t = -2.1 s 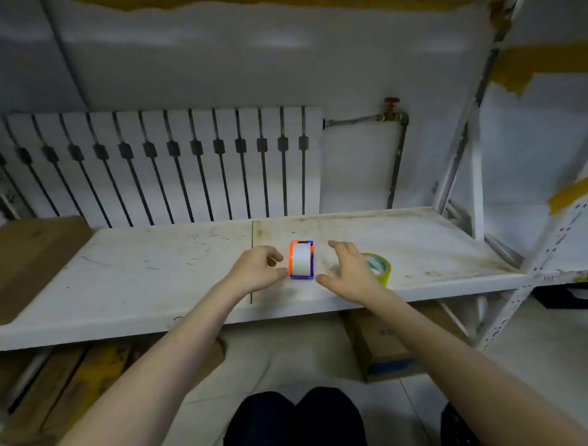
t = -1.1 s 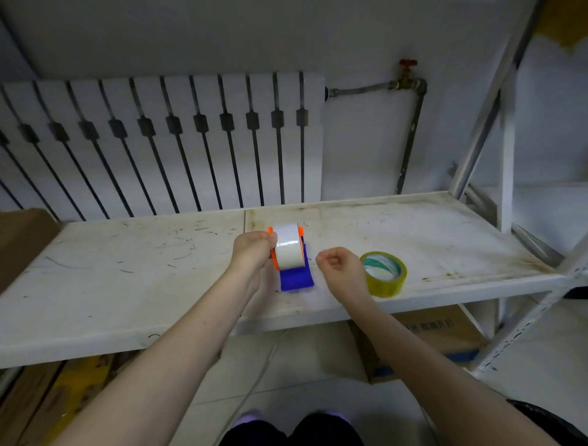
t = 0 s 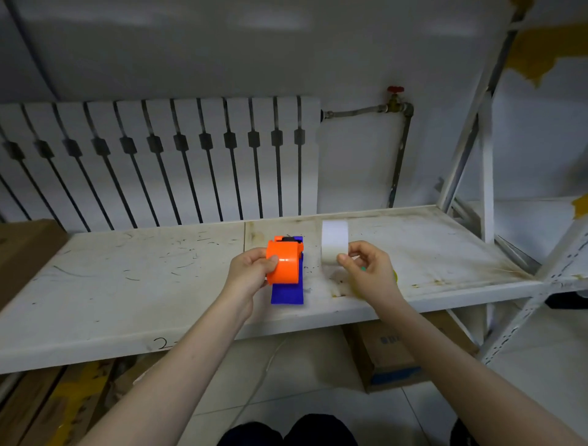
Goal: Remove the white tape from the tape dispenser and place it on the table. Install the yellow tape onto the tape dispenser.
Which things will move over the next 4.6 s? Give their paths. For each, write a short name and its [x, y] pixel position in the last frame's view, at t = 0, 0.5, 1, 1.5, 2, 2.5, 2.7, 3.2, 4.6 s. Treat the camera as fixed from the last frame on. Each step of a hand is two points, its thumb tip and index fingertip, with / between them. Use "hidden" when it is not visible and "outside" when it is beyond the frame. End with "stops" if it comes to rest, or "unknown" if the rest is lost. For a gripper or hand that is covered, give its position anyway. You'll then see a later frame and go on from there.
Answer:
orange and blue tape dispenser: [287, 269] [313, 272] [319, 268] [301, 267] [275, 253] [264, 248] [264, 255] [267, 255] [291, 254]
white tape roll: [334, 242] [407, 250] [429, 260] stops
yellow tape roll: [375, 277] [375, 277] [375, 277] [374, 277] [318, 246] [297, 251] [298, 256] [302, 259] [312, 262]
left hand: [278, 255]/[276, 250] [309, 257]/[312, 253] [317, 251]/[318, 248] [294, 261]/[292, 254] [268, 259]/[269, 249] [269, 258]/[264, 247] [273, 262]/[269, 251] [278, 268]/[278, 255] [296, 266]/[294, 252]
right hand: [339, 254]/[338, 254] [408, 262]/[408, 255] [402, 264]/[404, 248] [362, 281]/[372, 291] [334, 245]/[329, 243] [308, 246]/[307, 242] [309, 248]/[307, 245] [312, 255]/[311, 253] [326, 254]/[319, 255]

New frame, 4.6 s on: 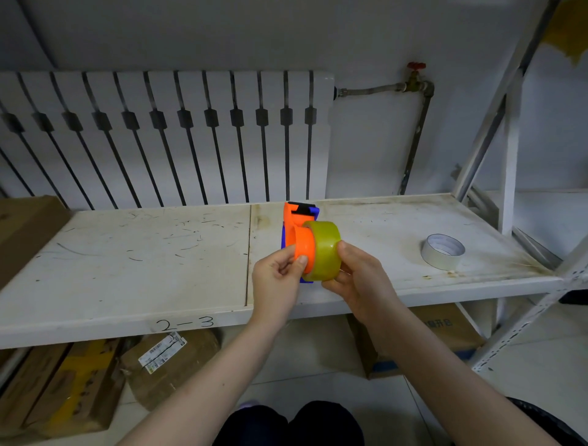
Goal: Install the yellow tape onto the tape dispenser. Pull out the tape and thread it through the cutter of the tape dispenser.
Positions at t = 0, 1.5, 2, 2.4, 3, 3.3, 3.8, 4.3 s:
orange and blue tape dispenser: [300, 241] [326, 251] [311, 288] [314, 288] [301, 274] [294, 279] [298, 280] [291, 285]
yellow tape roll: [321, 250] [312, 261] [312, 287] [315, 290] [296, 265] [288, 264] [288, 272] [275, 277]
left hand: [304, 254]/[303, 239] [302, 272]/[309, 263] [309, 285]/[311, 290] [311, 292]/[314, 297] [317, 271]/[294, 248] [307, 262]/[291, 258] [302, 270]/[288, 253] [283, 276]/[275, 256]
right hand: [337, 242]/[328, 243] [343, 267]/[324, 281] [338, 255]/[330, 249] [324, 259]/[323, 261] [308, 240]/[305, 245] [293, 232]/[287, 239] [300, 212]/[291, 220] [331, 201]/[326, 209]

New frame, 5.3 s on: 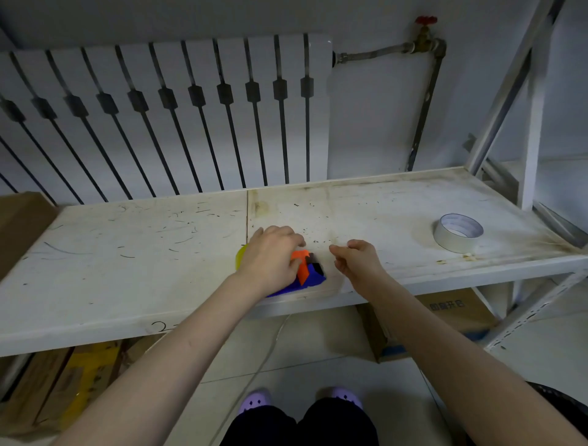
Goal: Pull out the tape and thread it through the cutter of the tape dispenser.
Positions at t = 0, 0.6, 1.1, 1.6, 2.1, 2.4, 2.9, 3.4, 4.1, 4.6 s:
yellow tape roll: [259, 266] [258, 264] [257, 263] [257, 262] [257, 263] [258, 262] [267, 273] stops
left hand: [296, 256]/[304, 242] [293, 267]/[301, 263] [291, 268]/[300, 266] [294, 269]/[299, 262] [293, 267]/[298, 255] [296, 268]/[296, 256] [308, 253]/[300, 246] [310, 259]/[300, 244] [307, 261]/[299, 242] [311, 266]/[300, 243]
right hand: [330, 249]/[342, 245] [327, 264]/[341, 256] [327, 264]/[338, 258] [328, 255]/[339, 247] [330, 245]/[338, 244] [326, 244]/[331, 242] [316, 249]/[328, 236] [318, 240]/[325, 230] [322, 235]/[321, 230] [330, 235]/[325, 230]

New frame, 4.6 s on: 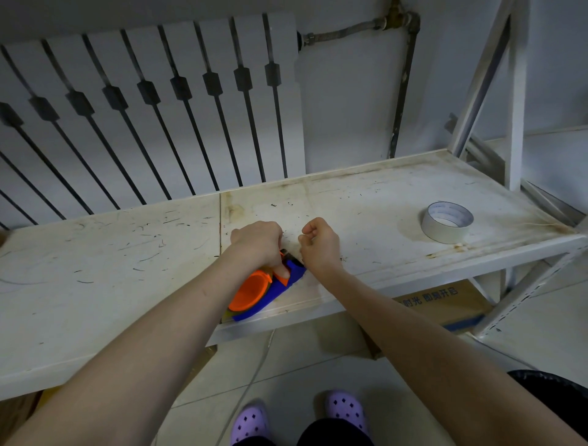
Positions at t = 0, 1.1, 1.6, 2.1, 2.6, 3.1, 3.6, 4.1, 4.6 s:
yellow tape roll: [243, 290] [237, 276] [235, 277] [235, 279] [235, 279] [237, 279] [236, 277] [236, 272] [240, 280]
left hand: [290, 276]/[277, 250] [299, 283]/[286, 255] [280, 278]/[279, 259] [283, 274]/[282, 265] [278, 269]/[279, 264] [281, 259]/[275, 262] [289, 275]/[277, 256] [316, 281]/[287, 261] [309, 278]/[292, 254]
right hand: [310, 237]/[304, 233] [316, 254]/[309, 249] [318, 246]/[314, 242] [316, 251]/[311, 244] [308, 242]/[313, 237] [291, 252]/[305, 233] [303, 253]/[313, 235] [319, 249]/[318, 241] [328, 244]/[333, 228]

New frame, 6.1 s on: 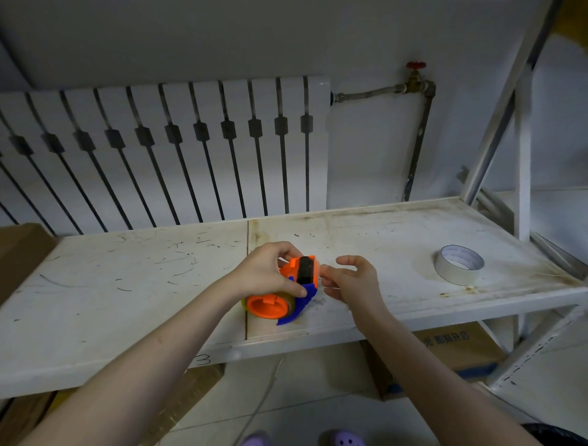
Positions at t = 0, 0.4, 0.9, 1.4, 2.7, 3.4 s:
orange and blue tape dispenser: [285, 291] [284, 290] [284, 290] [285, 289] [331, 261] [382, 260]
yellow tape roll: [266, 300] [267, 299] [267, 299] [266, 300] [332, 289] [381, 275]
left hand: [309, 292]/[304, 259] [307, 291]/[303, 260] [305, 291]/[301, 259] [309, 286]/[302, 253] [314, 221]/[308, 243] [318, 249]/[323, 242]
right hand: [321, 265]/[335, 258] [316, 270]/[326, 265] [318, 276]/[315, 280] [319, 267]/[309, 273] [313, 311]/[352, 248] [362, 290]/[399, 248]

